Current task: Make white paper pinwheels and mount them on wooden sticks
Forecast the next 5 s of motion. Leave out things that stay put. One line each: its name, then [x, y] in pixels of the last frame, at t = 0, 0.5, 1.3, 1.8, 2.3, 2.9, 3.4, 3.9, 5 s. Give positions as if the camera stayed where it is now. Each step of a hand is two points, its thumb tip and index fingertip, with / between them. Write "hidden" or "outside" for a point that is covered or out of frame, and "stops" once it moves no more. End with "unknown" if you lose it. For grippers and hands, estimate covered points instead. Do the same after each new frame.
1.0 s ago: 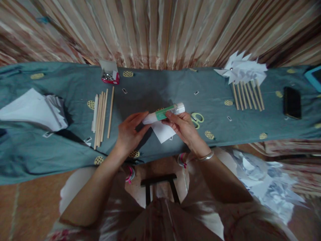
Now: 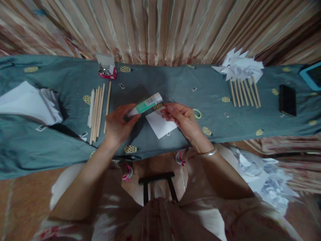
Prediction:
green and white glue stick: [147, 104] [134, 103] stops
translucent glue stick cap: [131, 112] [127, 113] [121, 113] stops
white pinwheel paper: [160, 124] [162, 122] [166, 127] stops
left hand: [139, 115]/[138, 107] [139, 121]/[139, 108] [159, 139]/[162, 137] [160, 143]/[167, 136] [162, 142]/[165, 137] [162, 140]/[167, 135] stops
right hand: [167, 107]/[164, 107] [175, 123]/[169, 118] [174, 136]/[169, 133] [169, 136]/[168, 139] [173, 137]/[168, 135] [169, 135]/[168, 136] [170, 134]/[169, 134] [170, 134]/[166, 133] [170, 134]/[164, 132]

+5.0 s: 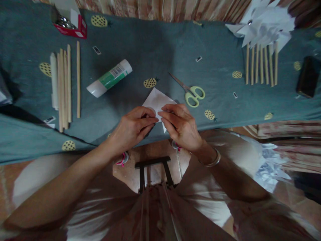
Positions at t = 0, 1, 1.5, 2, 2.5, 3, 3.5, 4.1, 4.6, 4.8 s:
left hand: [154, 125]/[159, 122] [155, 124]/[158, 122] [146, 116]/[148, 114] [159, 127]/[158, 121] [156, 124]/[154, 123] [151, 128]/[153, 127] [151, 134]/[162, 126] [155, 132]/[158, 129] stops
right hand: [164, 119]/[156, 117] [163, 121]/[153, 115] [170, 116]/[163, 110] [169, 117]/[162, 112] [169, 124]/[165, 112] [168, 124]/[163, 126] [164, 121]/[162, 125] [160, 117]/[161, 121] [160, 123]/[161, 126] [160, 123]/[160, 126]

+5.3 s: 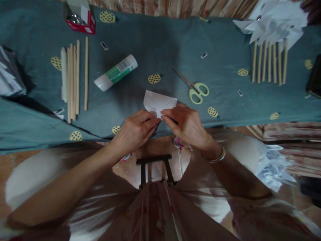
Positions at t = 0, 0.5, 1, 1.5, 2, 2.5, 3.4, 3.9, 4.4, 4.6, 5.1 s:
left hand: [158, 126]/[161, 122] [157, 125]/[161, 122] [158, 125]/[159, 124] [157, 125]/[160, 122] [151, 119]/[151, 115] [156, 121]/[154, 122] [153, 130]/[153, 130] [155, 130]/[164, 125] [155, 129]/[161, 124] stops
right hand: [163, 116]/[161, 119] [166, 119]/[158, 117] [163, 120]/[157, 120] [170, 102]/[163, 98] [170, 109]/[164, 113] [172, 113]/[163, 110] [169, 122]/[166, 125] [164, 116]/[164, 120] stops

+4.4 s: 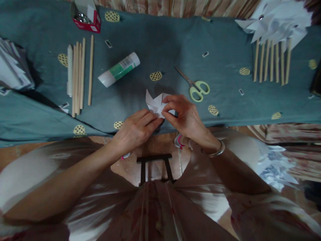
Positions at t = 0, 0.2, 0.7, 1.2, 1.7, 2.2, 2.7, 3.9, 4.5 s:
left hand: [155, 125]/[162, 121] [155, 125]/[161, 121] [156, 125]/[160, 121] [157, 125]/[161, 122] [157, 124]/[162, 122] [156, 124]/[161, 122] [158, 125]/[161, 122] [146, 110]/[151, 109] [157, 120]/[156, 118]
right hand: [165, 111]/[164, 115] [164, 111]/[164, 116] [164, 112]/[163, 115] [164, 112]/[158, 113] [164, 112]/[158, 112] [167, 114]/[156, 113] [163, 115]/[153, 110] [173, 103]/[170, 97] [173, 106]/[170, 99]

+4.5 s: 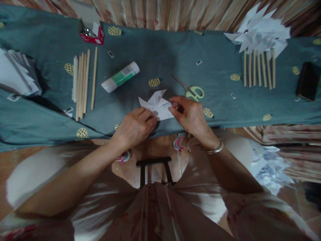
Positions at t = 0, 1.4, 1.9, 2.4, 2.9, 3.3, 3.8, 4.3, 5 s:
left hand: [156, 122]/[155, 121] [155, 127]/[163, 120] [157, 126]/[163, 123] stops
right hand: [171, 109]/[167, 103] [163, 115]/[161, 117] [160, 117]/[161, 114] [162, 116]/[162, 117] [162, 117]/[162, 118] [162, 116]/[160, 119] [163, 115]/[158, 114] [163, 116]/[154, 114] [167, 117]/[158, 113]

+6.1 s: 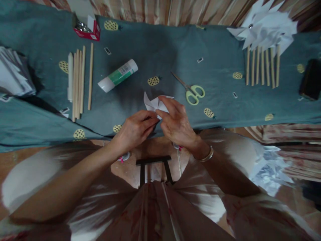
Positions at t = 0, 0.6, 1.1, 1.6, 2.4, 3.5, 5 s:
white pinwheel paper: [157, 108] [154, 108] [153, 102] [151, 89] [156, 71] [153, 69] [157, 69]
left hand: [155, 124]/[160, 123] [142, 111]/[141, 103] [154, 103]/[150, 97] [155, 93]/[147, 79] [155, 76]/[145, 58] [154, 73]/[139, 50] [155, 77]/[142, 51]
right hand: [163, 120]/[153, 114] [162, 117]/[155, 115] [160, 111]/[151, 110] [151, 108]/[147, 91] [161, 77]/[169, 61] [160, 72]/[169, 64] [159, 71]/[167, 65]

